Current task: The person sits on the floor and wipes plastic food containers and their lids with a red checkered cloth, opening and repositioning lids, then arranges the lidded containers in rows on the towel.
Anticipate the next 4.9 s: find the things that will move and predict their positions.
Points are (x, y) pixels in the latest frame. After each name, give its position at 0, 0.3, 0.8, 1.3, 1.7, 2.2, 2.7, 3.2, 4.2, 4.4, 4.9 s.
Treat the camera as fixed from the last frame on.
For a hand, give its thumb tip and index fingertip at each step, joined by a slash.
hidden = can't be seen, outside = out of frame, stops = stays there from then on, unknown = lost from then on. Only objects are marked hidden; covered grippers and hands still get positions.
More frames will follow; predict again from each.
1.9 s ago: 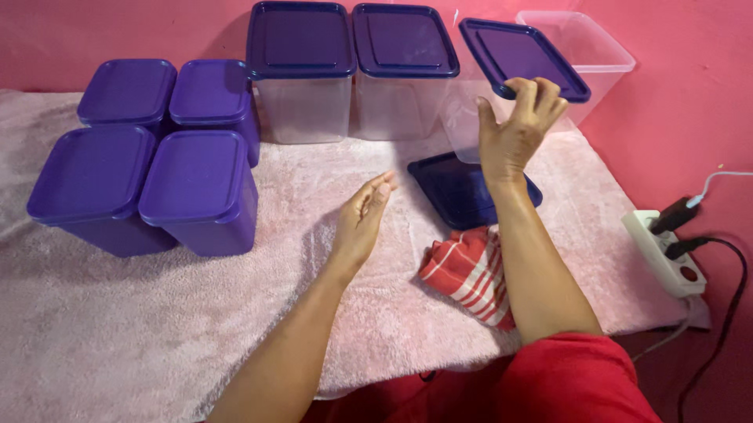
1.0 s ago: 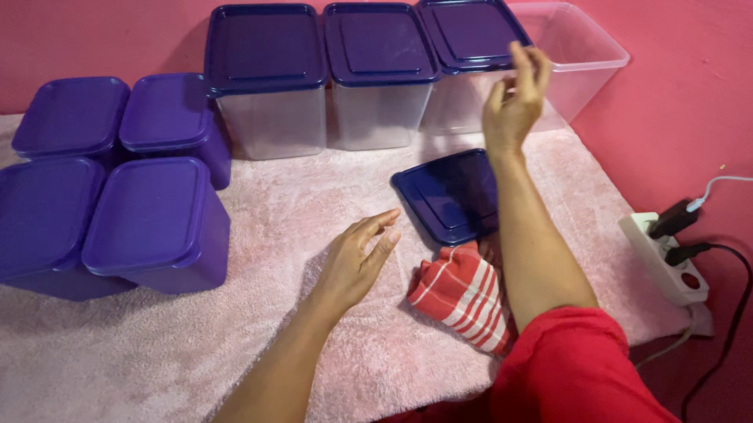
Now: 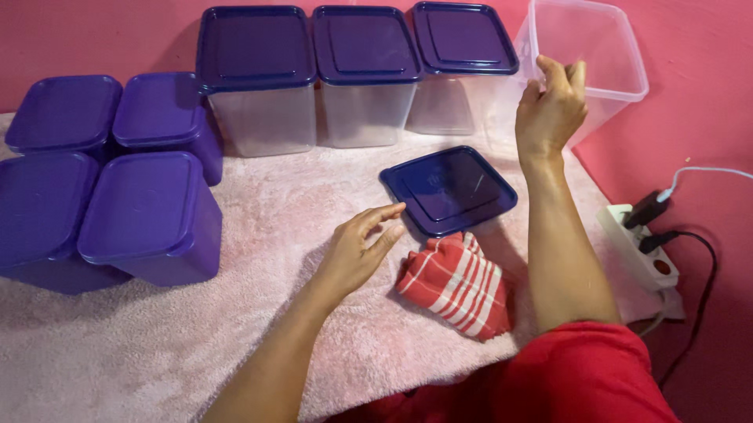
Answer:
clear plastic container: (571, 76) (578, 146) (392, 236) (324, 236) (334, 232) (300, 245) (296, 291) (296, 291) (307, 293) (308, 282) (325, 247)
navy lid: (449, 190) (449, 190) (449, 190) (449, 190) (474, 190) (423, 136) (338, 175) (338, 170) (337, 177) (334, 171) (340, 163)
left hand: (403, 229)/(402, 206) (391, 233)/(391, 209) (335, 235)/(261, 170) (295, 266)/(227, 210) (301, 274)/(242, 218) (244, 275)/(202, 214) (254, 258)/(197, 209) (247, 280)/(209, 237) (231, 255)/(217, 216) (229, 247)/(217, 213) (240, 140)/(225, 145)
right hand: (536, 84)/(540, 62) (556, 108)/(558, 87) (478, 205)/(472, 195) (436, 210)/(442, 197) (441, 234)/(446, 223) (482, 244)/(484, 229) (419, 179)/(407, 163) (399, 150)/(397, 135) (403, 209)/(396, 179) (408, 202)/(398, 175) (383, 125)/(377, 138)

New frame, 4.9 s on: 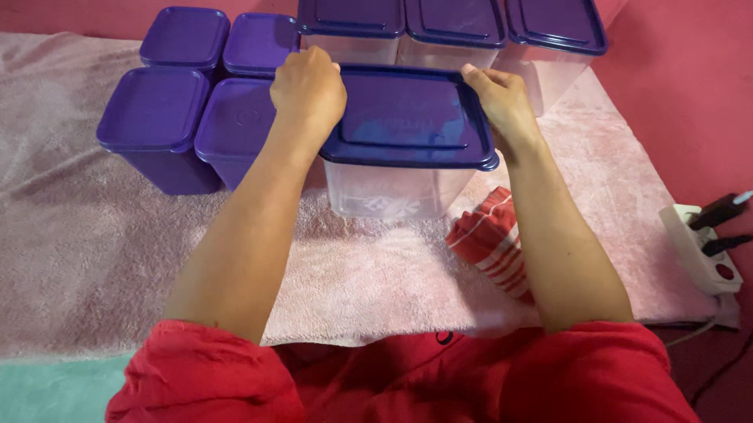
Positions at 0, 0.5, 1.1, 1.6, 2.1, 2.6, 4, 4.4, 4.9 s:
clear plastic container: (398, 172) (398, 168) (393, 178) (407, 177) (468, 131) (536, 126) (582, 130) (600, 135) (602, 132)
navy lid: (406, 116) (406, 114) (402, 126) (418, 123) (482, 77) (558, 79) (604, 84) (621, 89) (619, 88)
left hand: (336, 67)/(320, 71) (336, 65)/(323, 70) (336, 72)/(329, 78) (393, 195)/(354, 109) (428, 155)/(410, 93) (487, 139)/(480, 90) (441, 175)/(448, 154) (378, 181)/(383, 163) (358, 174)/(365, 151)
right hand: (468, 69)/(457, 83) (468, 62)/(458, 74) (476, 140)/(459, 100) (444, 192)/(456, 159) (507, 133)/(521, 120) (585, 136)/(601, 115) (521, 145)/(530, 110) (537, 143)/(549, 106) (507, 151)/(507, 117)

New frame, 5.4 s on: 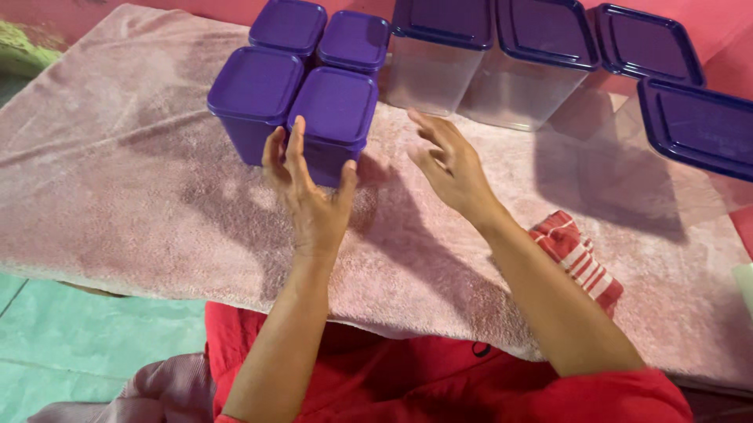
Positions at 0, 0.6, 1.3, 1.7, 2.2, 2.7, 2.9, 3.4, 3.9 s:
purple lidded container: (333, 121) (408, 139) (547, 138) (579, 134) (585, 142) (585, 142) (585, 142) (585, 142) (597, 143)
purple lidded container: (353, 51) (353, 51) (353, 51) (353, 51) (353, 51) (373, 53) (370, 59) (409, 104) (472, 126)
left hand: (349, 165)/(296, 122) (415, 181)/(359, 117) (546, 165)/(519, 83) (576, 178)/(563, 100) (439, 125)/(425, 75) (377, 112)/(349, 74) (381, 113)/(335, 68) (428, 141)/(379, 69) (486, 174)/(472, 105)
right hand: (412, 153)/(413, 114) (469, 138)/(467, 111) (598, 139)/(609, 129) (581, 141)/(627, 109) (545, 131)/(564, 92) (386, 79)/(383, 51) (387, 81)/(381, 63) (529, 146)/(548, 118) (611, 168)/(615, 146)

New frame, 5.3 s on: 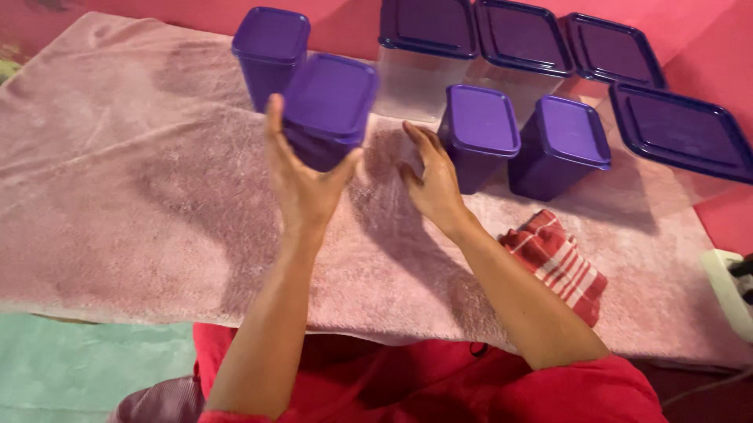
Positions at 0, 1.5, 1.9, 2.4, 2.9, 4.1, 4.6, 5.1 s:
purple lidded container: (327, 112) (397, 118) stops
purple container: (269, 61) (264, 49) (273, 120) (429, 247) (448, 236) (444, 224) (402, 205) (388, 209)
purple lid: (271, 34) (260, 21) (264, 86) (433, 235) (454, 220) (514, 155) (525, 214) (483, 228)
left hand: (361, 156)/(270, 103) (294, 78)/(216, 48) (289, 148)/(209, 108) (408, 300)/(379, 205) (452, 277)/(411, 179) (448, 268)/(402, 177) (412, 248)/(357, 171) (392, 254)/(352, 181)
right hand: (400, 166)/(405, 119) (360, 181)/(350, 167) (380, 181)/(365, 167) (471, 190)/(462, 176) (479, 164)/(496, 180) (611, 124)/(594, 154) (580, 182)/(573, 192) (519, 210)/(519, 191)

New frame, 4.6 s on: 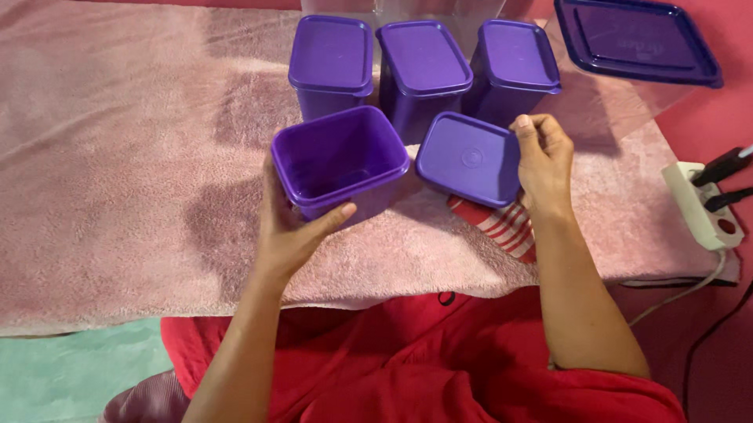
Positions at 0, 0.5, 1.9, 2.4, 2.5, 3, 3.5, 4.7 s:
purple container: (341, 168) (328, 174) (357, 175) (350, 176) (347, 176) (347, 178) (379, 203) (366, 204)
purple lid: (472, 159) (429, 179) hidden (470, 189) stops
red checkered cloth: (500, 223) (500, 223) (433, 138) (412, 147) (391, 161) (401, 158) (453, 154) (417, 163)
left hand: (354, 211)/(281, 137) (335, 221)/(281, 149) (391, 218)/(321, 170) (386, 221)/(326, 173) (387, 224)/(330, 174) (388, 217)/(327, 168) (351, 221)/(332, 184) (366, 230)/(340, 189)
right hand: (522, 117)/(516, 128) (462, 154)/(460, 135) (431, 158)/(436, 121) (405, 180)/(419, 134) (379, 204)/(391, 155) (381, 193)/(409, 144) (451, 166)/(436, 163) (419, 187)/(432, 140)

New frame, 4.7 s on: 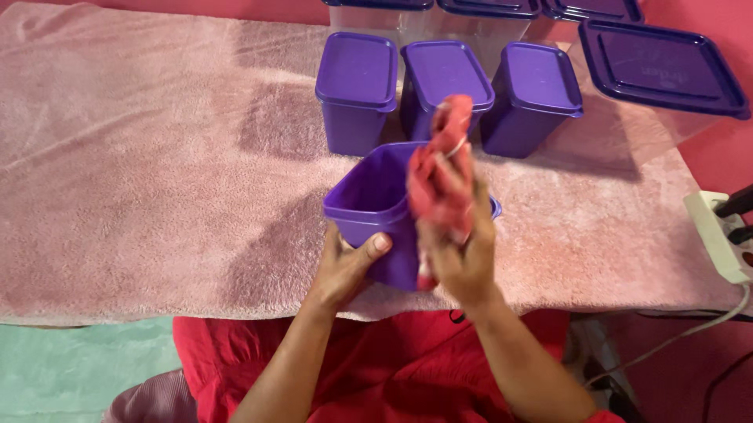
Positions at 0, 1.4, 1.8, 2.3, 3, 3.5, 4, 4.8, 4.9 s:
purple container: (386, 215) (378, 224) (389, 209) (417, 224) (379, 202) (380, 200) (372, 200) (401, 201) (396, 199)
red checkered cloth: (442, 179) (437, 194) (441, 200) (502, 177) (450, 183) (437, 176) (420, 183) (474, 190) (451, 203)
left hand: (386, 240)/(361, 198) (366, 243)/(369, 209) (409, 265)/(369, 179) (404, 272)/(379, 190) (380, 230)/(340, 182) (379, 218)/(347, 185) (376, 225)/(348, 190) (415, 224)/(343, 161) (415, 231)/(352, 162)
right hand: (441, 202)/(458, 156) (422, 222)/(443, 173) (438, 220)/(454, 175) (512, 177)/(488, 165) (440, 202)/(430, 190) (430, 183)/(459, 142) (420, 211)/(439, 160) (466, 209)/(458, 198) (449, 229)/(442, 215)

